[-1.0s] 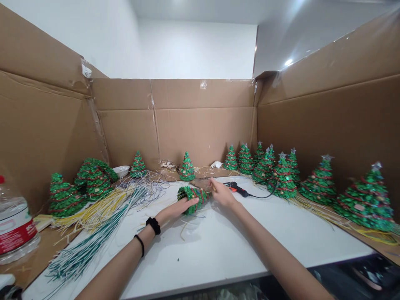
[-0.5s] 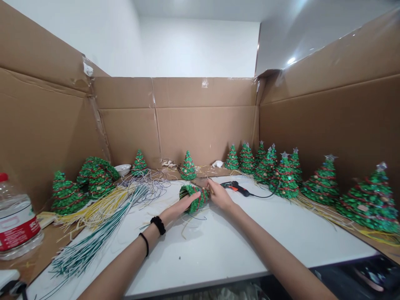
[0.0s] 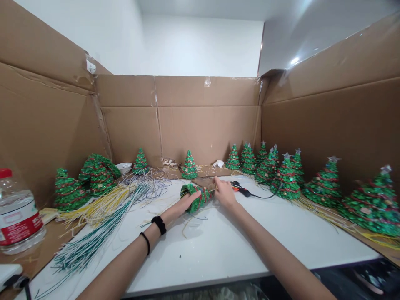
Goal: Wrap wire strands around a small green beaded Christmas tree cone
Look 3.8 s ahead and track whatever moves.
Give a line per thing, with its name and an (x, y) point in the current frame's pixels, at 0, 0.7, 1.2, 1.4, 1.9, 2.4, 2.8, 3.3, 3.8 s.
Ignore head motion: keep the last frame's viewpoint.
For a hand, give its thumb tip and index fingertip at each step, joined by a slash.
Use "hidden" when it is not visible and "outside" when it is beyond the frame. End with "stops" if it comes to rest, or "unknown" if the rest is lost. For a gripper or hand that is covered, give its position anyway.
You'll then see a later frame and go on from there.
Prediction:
left hand: (201, 191)/(206, 190) (201, 192)/(206, 190) (200, 192)/(202, 192) (199, 192)/(200, 194) (196, 189)/(203, 195) (190, 185)/(200, 191) (197, 194)/(201, 193) (191, 194)/(192, 198) (187, 194)/(187, 200)
right hand: (218, 191)/(211, 185) (218, 187)/(212, 184) (220, 186)/(215, 185) (218, 186)/(213, 185) (211, 190)/(206, 188) (211, 190)/(205, 189) (211, 190)/(206, 189) (209, 188)/(205, 189) (212, 187)/(209, 186)

